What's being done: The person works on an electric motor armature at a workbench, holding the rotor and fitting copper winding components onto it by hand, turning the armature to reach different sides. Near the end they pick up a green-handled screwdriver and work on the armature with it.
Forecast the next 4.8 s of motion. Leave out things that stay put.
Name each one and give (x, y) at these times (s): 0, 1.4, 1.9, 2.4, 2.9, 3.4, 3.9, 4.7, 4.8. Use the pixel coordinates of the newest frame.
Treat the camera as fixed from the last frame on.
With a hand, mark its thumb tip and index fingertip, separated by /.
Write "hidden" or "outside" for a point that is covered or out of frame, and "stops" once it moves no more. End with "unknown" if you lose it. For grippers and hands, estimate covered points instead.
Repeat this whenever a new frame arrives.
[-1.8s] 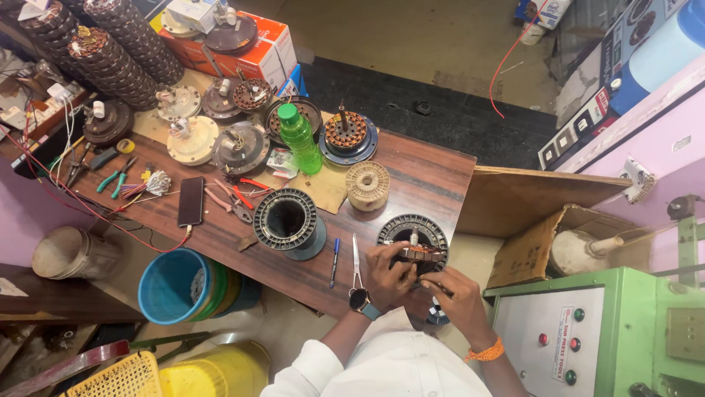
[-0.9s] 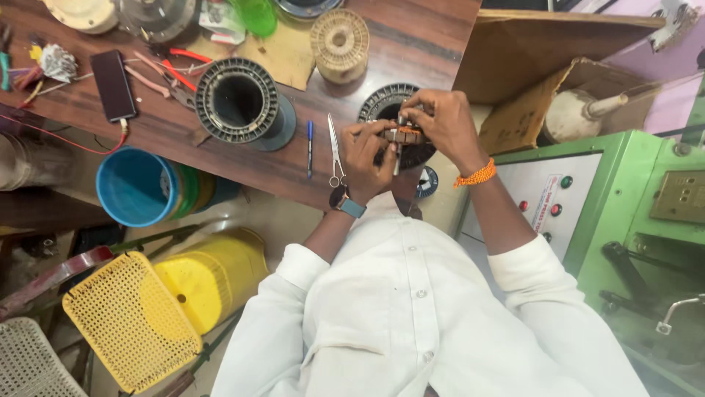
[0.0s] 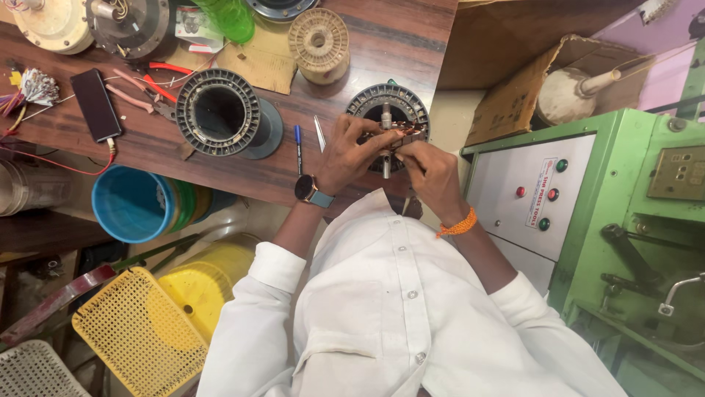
left hand: (386, 148)/(400, 132) (396, 155)/(396, 134) (395, 171)/(397, 154) (393, 151)/(384, 150) (388, 152)/(380, 152) (396, 149)/(399, 126) (407, 176)/(403, 159) (387, 151)/(379, 152) (387, 149)/(384, 141)
right hand: (400, 155)/(403, 151) (421, 124)/(424, 121) (404, 159)/(403, 153) (404, 158)/(409, 154) (397, 117)/(399, 111) (425, 148)/(429, 143) (407, 167)/(407, 160) (395, 115)/(396, 110) (403, 115)/(405, 110)

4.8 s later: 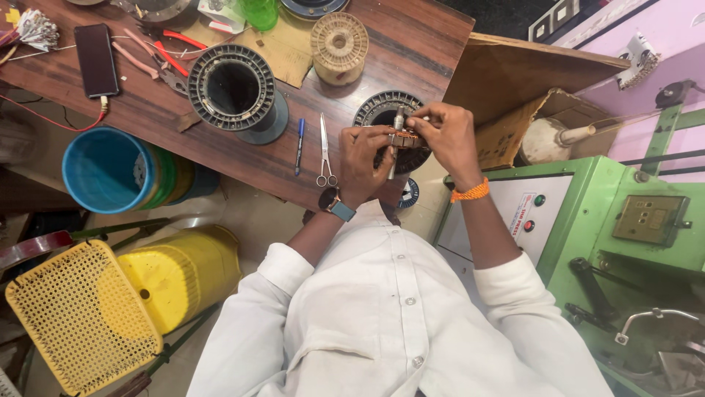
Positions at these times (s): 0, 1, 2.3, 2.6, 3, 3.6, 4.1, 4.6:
left hand: (392, 149)/(392, 140) (403, 163)/(403, 156) (391, 145)/(404, 114) (392, 149)/(386, 106) (393, 149)/(379, 101) (399, 153)/(405, 128) (395, 152)/(405, 127) (394, 167)/(404, 160)
right hand: (412, 119)/(414, 115) (406, 175)/(409, 171) (406, 112)/(405, 109) (403, 115)/(411, 111) (402, 115)/(409, 113) (415, 112)/(419, 110) (407, 154)/(413, 155) (398, 176)/(403, 177)

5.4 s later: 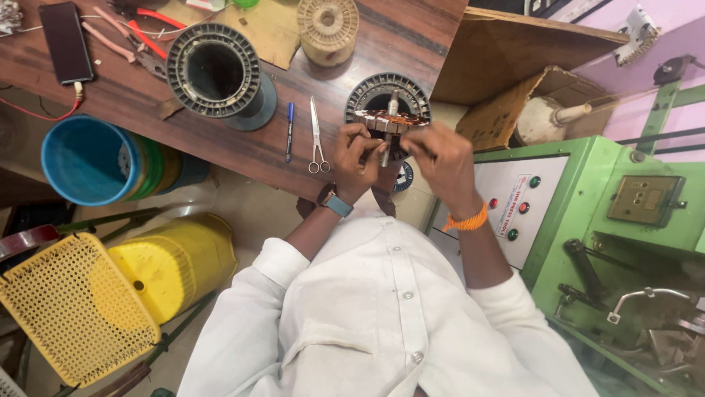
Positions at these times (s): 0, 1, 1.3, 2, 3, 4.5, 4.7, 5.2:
copper-wound motor armature with steel shaft: (391, 122) (397, 124) (403, 126) (405, 127) (393, 124) (397, 130) (398, 130) (404, 131)
left hand: (385, 144)/(377, 141) (392, 138)/(384, 136) (412, 149)/(411, 120) (403, 142)/(413, 123) (389, 141)/(382, 143) (391, 144)/(384, 147) (392, 141)/(388, 144) (395, 139)/(416, 126)
right hand: (404, 143)/(409, 138) (417, 97)/(418, 97) (439, 114)/(446, 116) (413, 153)/(417, 147) (402, 106)/(401, 103) (410, 126)/(413, 119) (407, 111)/(407, 108) (431, 136)/(435, 132)

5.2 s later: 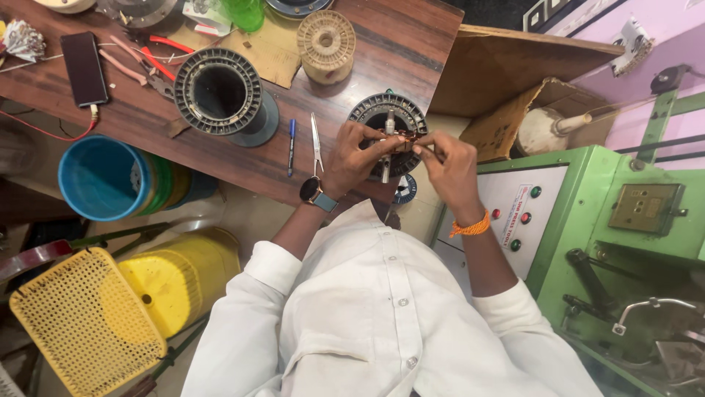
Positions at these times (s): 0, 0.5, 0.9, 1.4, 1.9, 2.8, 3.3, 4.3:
copper-wound motor armature with steel shaft: (391, 142) (394, 141) (386, 141) (377, 141) (380, 140) (388, 142) (388, 144) (380, 142)
left hand: (383, 150)/(401, 138) (380, 149)/(399, 133) (372, 159)/(391, 160) (374, 154)/(370, 155) (379, 153)/(370, 153) (374, 152)/(398, 144) (379, 156)/(394, 138) (377, 156)/(370, 158)
right hand: (417, 147)/(421, 143) (404, 164)/(403, 161) (381, 174)/(380, 173) (386, 140)/(391, 137) (405, 139)/(408, 135) (414, 148)/(416, 145) (395, 167)/(394, 161) (391, 122)/(391, 119)

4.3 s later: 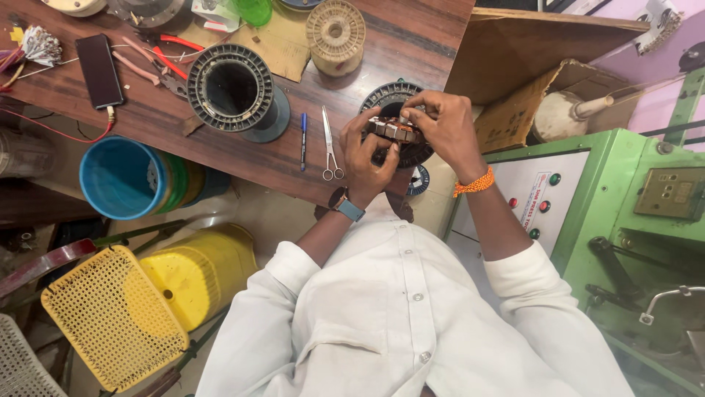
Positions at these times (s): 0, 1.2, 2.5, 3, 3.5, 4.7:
left hand: (394, 146)/(387, 148) (405, 160)/(401, 154) (402, 145)/(415, 127) (399, 149)/(408, 140) (391, 147)/(387, 150) (406, 171)/(407, 157)
right hand: (408, 110)/(408, 107) (407, 172)/(408, 165) (417, 157)/(419, 153) (404, 165)/(406, 159) (412, 133)/(414, 125) (401, 172)/(405, 168)

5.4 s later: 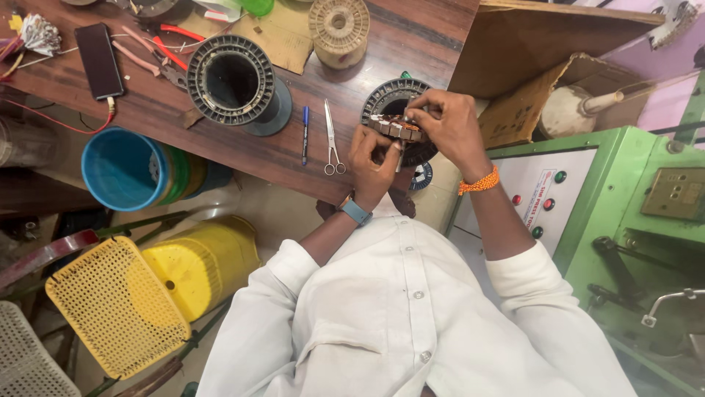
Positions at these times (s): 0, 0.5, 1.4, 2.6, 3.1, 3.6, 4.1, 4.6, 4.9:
left hand: (396, 144)/(387, 148) (406, 145)/(417, 127) (396, 147)/(389, 147) (408, 147)/(418, 127) (406, 155)/(397, 154) (400, 145)/(392, 150) (407, 149)/(414, 129) (405, 172)/(406, 155) (395, 148)/(391, 151)
right hand: (412, 112)/(413, 106) (431, 151)/(433, 148) (413, 131)/(420, 126) (433, 159)/(430, 150) (418, 171)/(422, 165) (419, 114)/(419, 108) (428, 156)/(432, 154) (411, 180)/(414, 174) (414, 134)/(417, 126)

